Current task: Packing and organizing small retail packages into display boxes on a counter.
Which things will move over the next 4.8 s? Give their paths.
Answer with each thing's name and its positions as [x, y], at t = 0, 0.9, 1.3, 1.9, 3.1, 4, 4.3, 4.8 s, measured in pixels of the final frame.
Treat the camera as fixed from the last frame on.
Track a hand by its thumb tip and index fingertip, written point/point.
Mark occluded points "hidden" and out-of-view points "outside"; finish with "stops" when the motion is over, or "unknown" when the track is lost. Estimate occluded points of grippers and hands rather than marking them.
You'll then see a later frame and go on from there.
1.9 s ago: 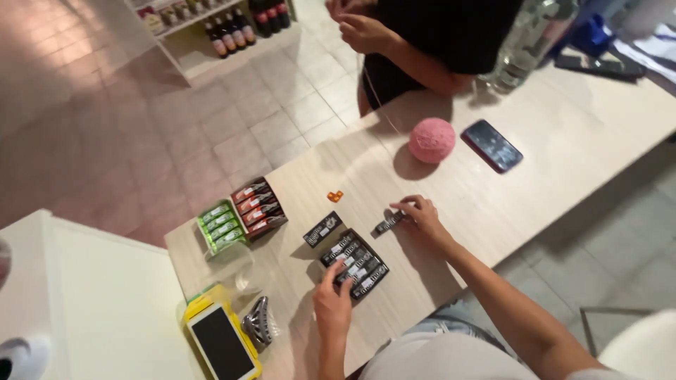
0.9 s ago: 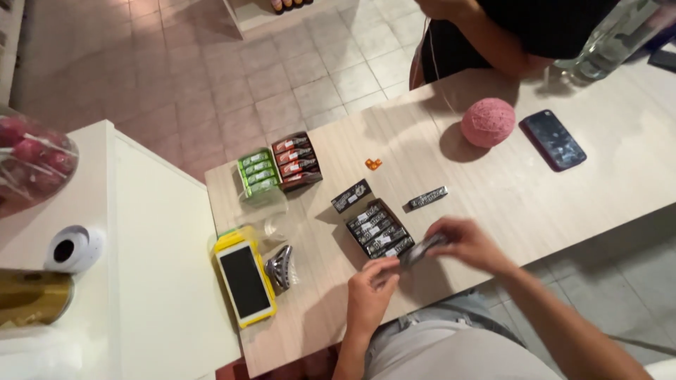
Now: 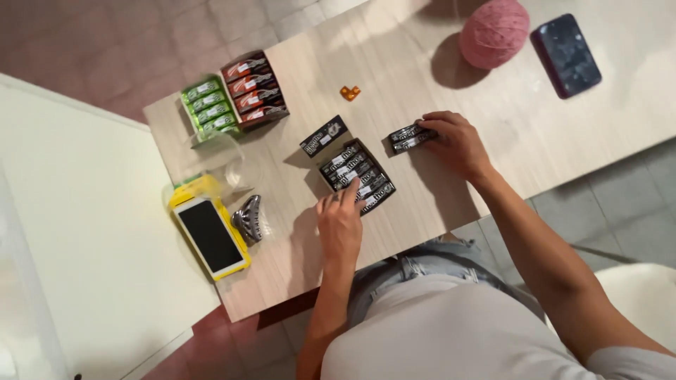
black Mentos pack: hidden hidden hidden [430, 166] [422, 152] [427, 148] stops
black Mentos pack: hidden hidden hidden hidden [344, 161] [411, 121] stops
left hand: [364, 203]/[356, 182] [364, 184]/[360, 164] [377, 211]/[374, 187] [426, 168]/[426, 162] [345, 167]/[340, 156] [347, 185]/[343, 172] [356, 180]/[354, 160] [355, 182]/[350, 165]
right hand: [425, 145]/[420, 124] [439, 142]/[436, 140] [439, 138]/[440, 133] [435, 170]/[431, 158] [426, 153]/[428, 147] [415, 131]/[413, 110] stops

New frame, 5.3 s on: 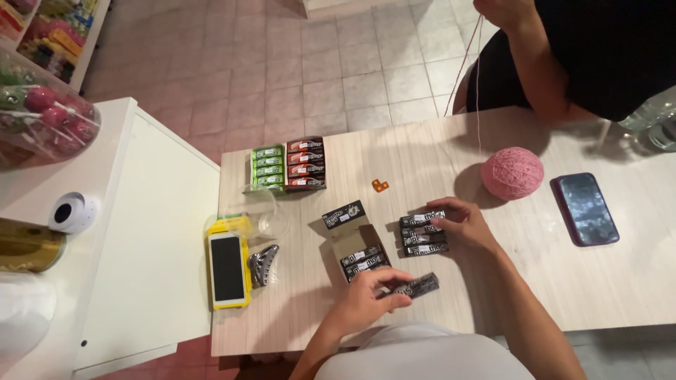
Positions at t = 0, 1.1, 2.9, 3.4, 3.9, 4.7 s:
black Mentos pack: [412, 288] [375, 240] [340, 323] [339, 322] [337, 320] [318, 316]
left hand: [412, 301]/[415, 280] [360, 254]/[372, 251] [340, 314]/[339, 313] [379, 335]/[372, 349] [322, 322]/[327, 314] [332, 293]/[329, 293]

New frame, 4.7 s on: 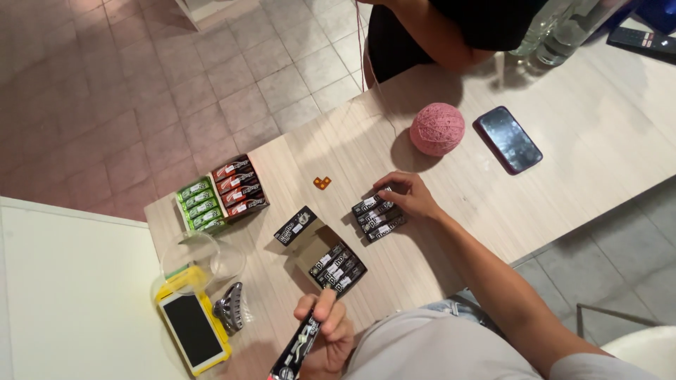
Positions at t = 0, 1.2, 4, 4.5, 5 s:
black Mentos pack: [297, 347] [404, 245] [440, 202] [436, 203] [445, 195]
left hand: [306, 315]/[302, 316] [383, 274]/[376, 255] [325, 291]/[316, 325] [336, 323]/[236, 310] [304, 293]/[235, 292]
right hand: [378, 193]/[374, 188] [422, 181]/[422, 179] [460, 202]/[462, 203] [456, 201]/[457, 201] [464, 198]/[459, 198]

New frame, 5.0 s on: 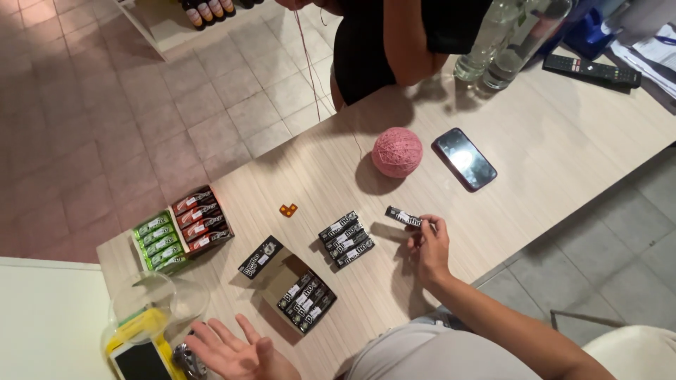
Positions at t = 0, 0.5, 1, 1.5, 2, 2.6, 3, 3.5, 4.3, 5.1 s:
black Mentos pack: [407, 218] [400, 219] [402, 207] [394, 209] [389, 211] [443, 140] [478, 249] [443, 238] [441, 195] [415, 190]
left hand: [261, 335]/[188, 340] [240, 331]/[207, 333] [221, 341]/[230, 314] [231, 342]/[237, 311] [282, 304]/[251, 297] [279, 307]/[252, 298] [288, 311]/[248, 347] [281, 331]/[226, 368] [279, 326]/[235, 347] [279, 323]/[246, 317]
right hand: [425, 221]/[420, 221] [419, 221]/[414, 222] [420, 208]/[415, 211] [414, 208]/[408, 211] [407, 208]/[404, 213] [434, 167]/[440, 146] [453, 245]/[462, 217] [429, 235]/[433, 214] [426, 199]/[428, 196] [409, 207]/[418, 198]

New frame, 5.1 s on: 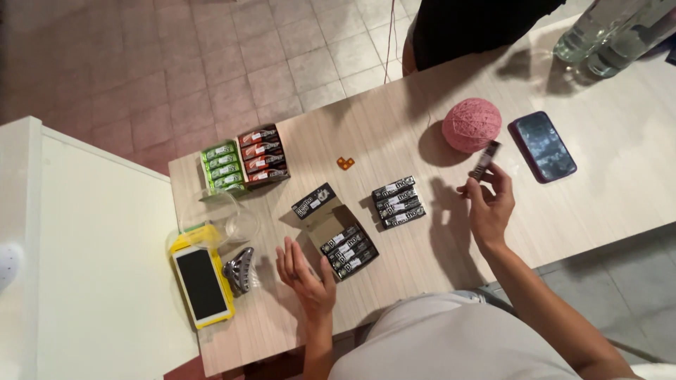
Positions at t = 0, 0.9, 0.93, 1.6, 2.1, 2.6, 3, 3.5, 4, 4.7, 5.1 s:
black Mentos pack: [484, 163] [447, 182] [447, 182] [436, 204] [402, 203] stops
black Mentos pack: [341, 240] [341, 240] [341, 240] [341, 240] [341, 240] [342, 239] [340, 227] [380, 237] [407, 214] [409, 205] [407, 204]
left hand: [322, 259]/[295, 246] [323, 256]/[309, 242] [323, 256]/[309, 241] [324, 257]/[310, 242] [340, 254]/[337, 240] [343, 251]/[332, 236] [334, 243]/[326, 236] [371, 250]/[370, 237] [386, 230]/[393, 219] [402, 220]/[400, 191] [402, 215]/[396, 183]
right hand: [472, 180]/[484, 172] [470, 176]/[459, 176] [469, 176]/[458, 175] [444, 188]/[439, 192] [426, 186]/[421, 187] [417, 189]/[418, 186] [414, 189]/[421, 187] [411, 189]/[418, 179] [411, 187]/[413, 180] [417, 218]/[407, 173] [414, 219]/[404, 178]

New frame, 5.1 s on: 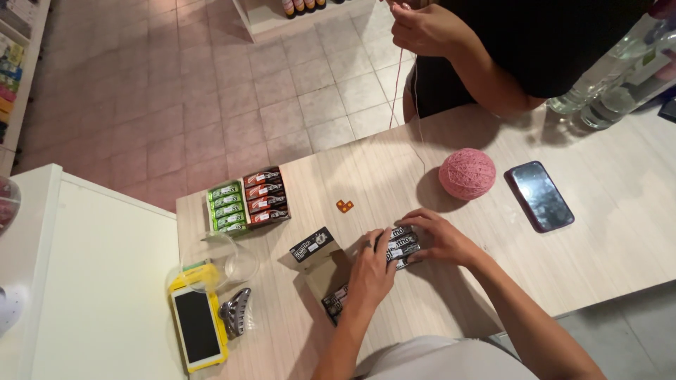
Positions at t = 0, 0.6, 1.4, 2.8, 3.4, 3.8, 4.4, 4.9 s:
black Mentos pack: hidden hidden hidden [345, 294] [357, 298] [357, 315] [350, 318] [452, 228]
left hand: [395, 260]/[390, 228] [394, 256]/[385, 227] [348, 300]/[342, 272] [345, 297]/[345, 279] [356, 299]/[355, 287] [358, 327]/[352, 305] [344, 331]/[335, 310] [351, 321]/[343, 292]
right hand: [407, 265]/[397, 223] [396, 248]/[394, 217] [427, 350]/[382, 285] [355, 299]/[349, 267] [367, 297]/[370, 292] [376, 312]/[372, 300] [372, 317]/[367, 310] [445, 245]/[451, 237]

